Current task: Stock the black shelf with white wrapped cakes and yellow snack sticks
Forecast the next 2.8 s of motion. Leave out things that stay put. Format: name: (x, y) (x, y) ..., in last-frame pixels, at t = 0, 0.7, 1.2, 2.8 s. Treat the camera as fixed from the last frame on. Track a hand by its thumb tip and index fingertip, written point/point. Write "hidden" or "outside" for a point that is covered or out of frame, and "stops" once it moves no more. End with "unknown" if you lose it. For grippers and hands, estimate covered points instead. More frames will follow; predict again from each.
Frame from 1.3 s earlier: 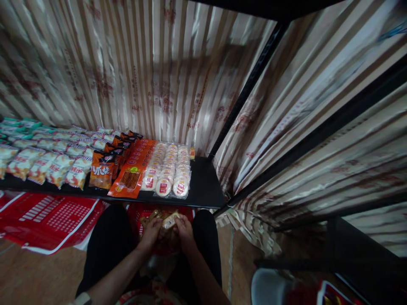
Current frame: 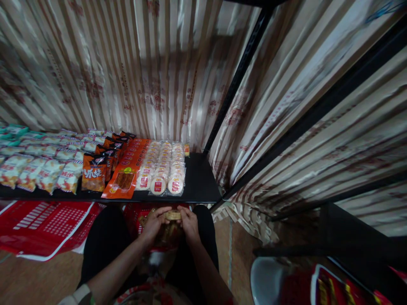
small yellow snack packet: (173, 216) (175, 209) (178, 206) (198, 187)
left hand: (168, 220)/(172, 209) (174, 206)/(174, 205) (175, 204)/(175, 204) unknown
right hand: (179, 208)/(177, 209) (183, 205)/(179, 215) (188, 204)/(186, 203) (198, 191)/(199, 186)

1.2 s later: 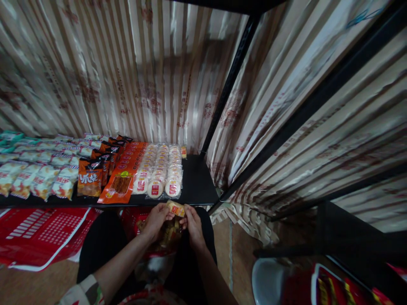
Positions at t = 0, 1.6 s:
small yellow snack packet: (176, 208) (195, 189)
right hand: (185, 207)/(183, 206) (195, 193)/(196, 188)

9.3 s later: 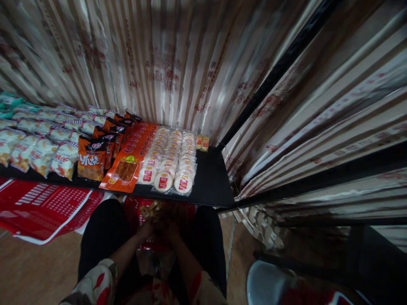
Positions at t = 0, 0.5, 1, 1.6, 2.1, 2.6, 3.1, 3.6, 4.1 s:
small yellow snack packet: hidden hidden hidden (166, 218) (172, 220) (180, 219) (192, 216) (208, 206) (212, 197)
left hand: (158, 228)/(161, 224) (156, 226)/(159, 223) (153, 221)/(157, 218) (155, 225)/(161, 217) (163, 229)/(169, 218) (179, 226)/(180, 223) (189, 219)/(190, 218) (204, 211)/(200, 209) (206, 205)/(207, 201)
right hand: (159, 225)/(157, 227) (163, 224)/(159, 224) (167, 220)/(166, 218) (173, 222)/(173, 209) (179, 219)/(180, 212) (186, 209)/(185, 211) (197, 213)/(194, 209) (205, 214)/(205, 205) (212, 205)/(213, 195)

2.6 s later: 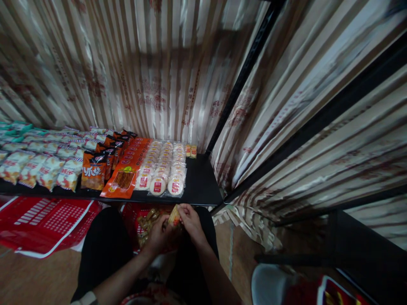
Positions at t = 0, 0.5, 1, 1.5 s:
small yellow snack packet: (174, 217) (183, 212) (196, 202) (200, 196)
left hand: (172, 222)/(174, 221) (180, 214)/(182, 215) (193, 206)/(191, 206) (196, 202)/(196, 200)
right hand: (178, 207)/(178, 210) (186, 207)/(184, 206) (194, 208)/(194, 202) (200, 202)/(202, 195)

